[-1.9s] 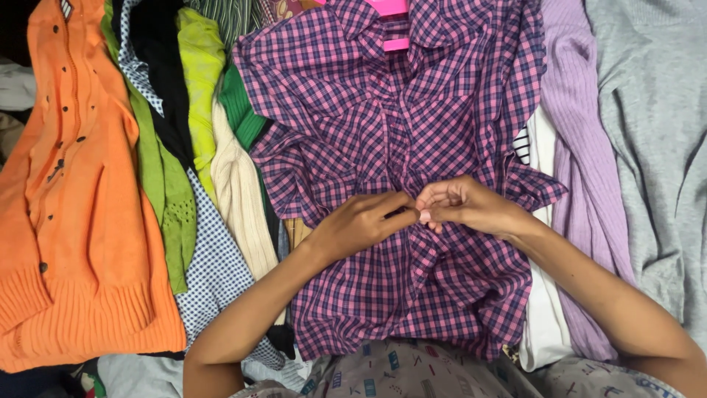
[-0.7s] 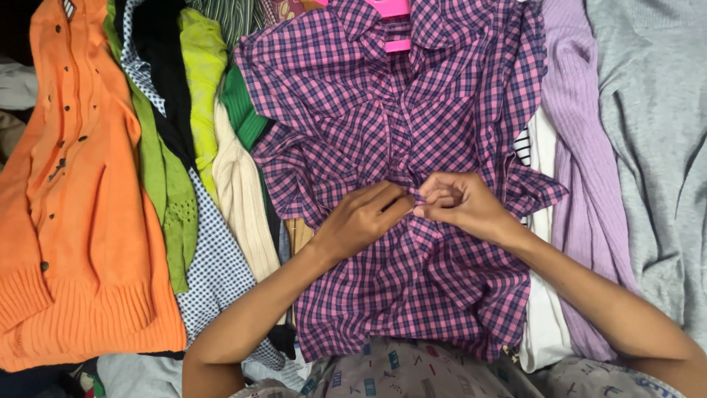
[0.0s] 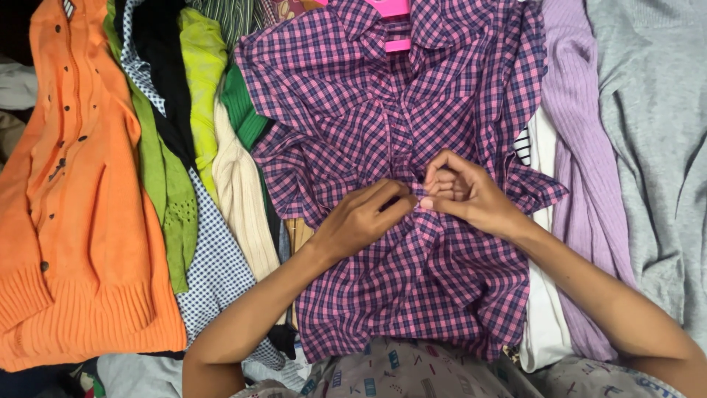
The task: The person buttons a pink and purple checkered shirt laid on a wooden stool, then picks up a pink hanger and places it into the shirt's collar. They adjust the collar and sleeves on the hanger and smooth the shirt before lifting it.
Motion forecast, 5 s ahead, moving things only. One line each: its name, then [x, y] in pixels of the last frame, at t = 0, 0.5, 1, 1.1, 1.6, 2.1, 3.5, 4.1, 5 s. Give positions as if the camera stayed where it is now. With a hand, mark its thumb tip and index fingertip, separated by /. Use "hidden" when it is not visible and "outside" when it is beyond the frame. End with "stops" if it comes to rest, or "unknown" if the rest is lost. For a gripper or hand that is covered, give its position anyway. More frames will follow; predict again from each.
left hand: [409, 206]/[407, 206] [426, 257]/[430, 234] [413, 248]/[395, 221] [413, 252]/[389, 221] [392, 241]/[391, 229] [373, 202]/[366, 207] [392, 199]/[386, 195] [411, 210]/[413, 202] [413, 214]/[416, 198]
right hand: [426, 204]/[425, 180] [444, 166]/[430, 126] [431, 189]/[424, 157] [435, 188]/[432, 173] [449, 252]/[452, 251] [465, 232]/[449, 237] [435, 196]/[432, 192] [424, 207]/[425, 205] [423, 209]/[425, 209]

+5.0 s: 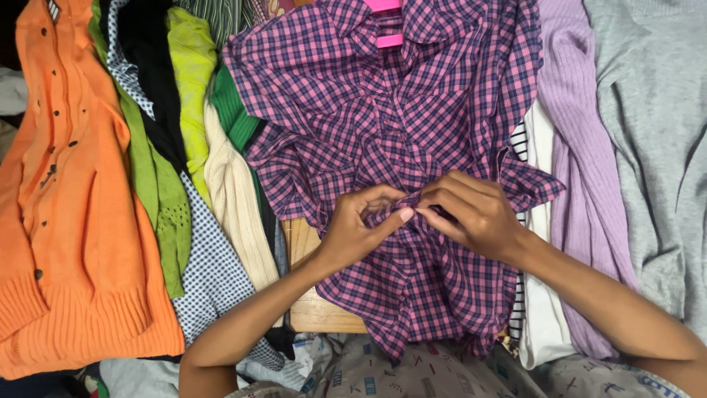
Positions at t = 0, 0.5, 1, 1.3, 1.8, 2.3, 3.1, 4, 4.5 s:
pink and purple checkered shirt: [401, 160] [402, 161] [401, 160] [401, 160] [401, 162] [401, 163] [399, 180] [395, 217] [397, 193]
left hand: [409, 212]/[411, 196] [402, 214]/[410, 202] [408, 232]/[414, 216] [409, 242]/[413, 227] [408, 229]/[409, 212] [401, 211]/[404, 199] [302, 235]/[305, 209] [264, 266]/[255, 268] [369, 358]/[373, 337]
right hand: [419, 207]/[421, 207] [419, 213]/[421, 215] [418, 222]/[423, 225] [418, 232]/[417, 232] [420, 222]/[430, 230] [424, 221]/[426, 217] [503, 218]/[499, 175] [541, 283]/[508, 272] [491, 318]/[487, 308]

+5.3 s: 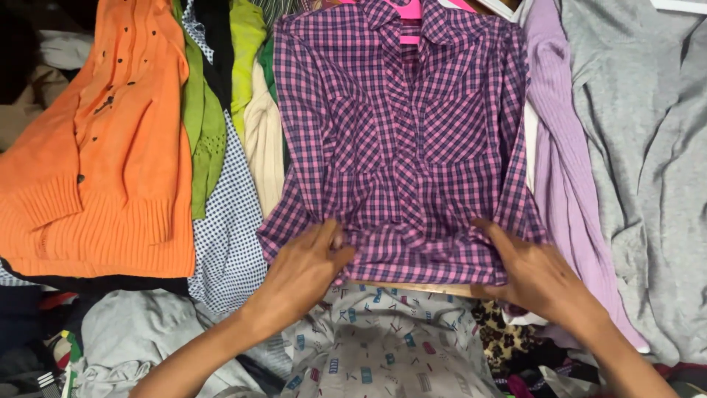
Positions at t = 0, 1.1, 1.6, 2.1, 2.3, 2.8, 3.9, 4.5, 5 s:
pink and purple checkered shirt: [403, 149] [387, 208] [403, 124] [392, 146] [391, 133] [494, 67] outside [679, 13] outside
pink plastic hanger: [408, 11] [389, 93] [392, 70] [395, 52] [400, 26] outside outside outside outside
left hand: [321, 253]/[336, 261] [342, 341]/[354, 285] [302, 104]/[314, 57] [312, 119]/[317, 90] [298, 122]/[304, 88] [340, 83]/[329, 53] outside outside outside
right hand: [479, 287]/[477, 220] [479, 319]/[457, 255] [507, 124]/[502, 86] [464, 131]/[463, 101] [467, 125]/[470, 100] [622, 127]/[650, 95] outside outside outside

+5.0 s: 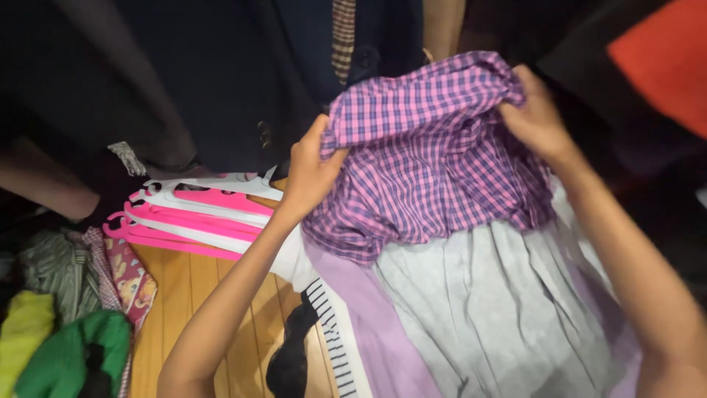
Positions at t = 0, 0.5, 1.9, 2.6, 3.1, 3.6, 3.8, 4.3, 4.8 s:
pink and purple checkered shirt: [429, 160] [476, 262] [477, 331] [480, 351] [467, 331] [466, 333] [475, 341] [484, 324] [492, 339]
pink plastic hanger: [398, 99] [406, 173] hidden hidden hidden hidden hidden hidden hidden
left hand: [347, 142]/[339, 135] outside outside outside outside/[358, 377] outside outside outside outside
right hand: [500, 99]/[502, 89] outside outside [648, 397]/[620, 377] [627, 369]/[639, 387] [637, 396]/outside outside outside outside

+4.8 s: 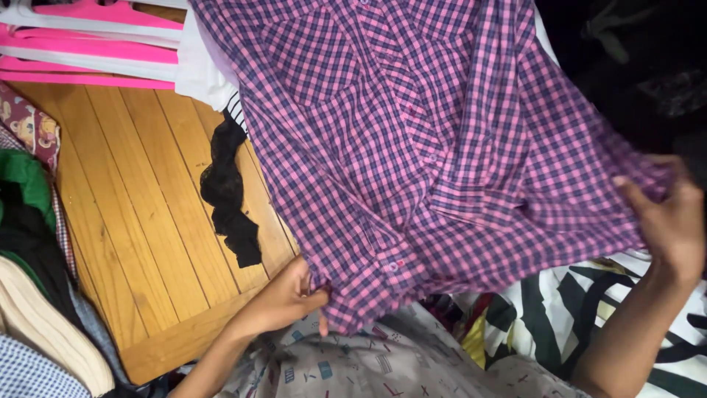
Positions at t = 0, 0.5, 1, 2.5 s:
left hand: [335, 296]/[343, 242] [387, 246]/[381, 247] [378, 223]/[389, 235] [412, 275]/[413, 274]
right hand: [617, 180]/[639, 163] [481, 240]/[486, 194] [599, 146]/[609, 152] [439, 223]/[453, 217]

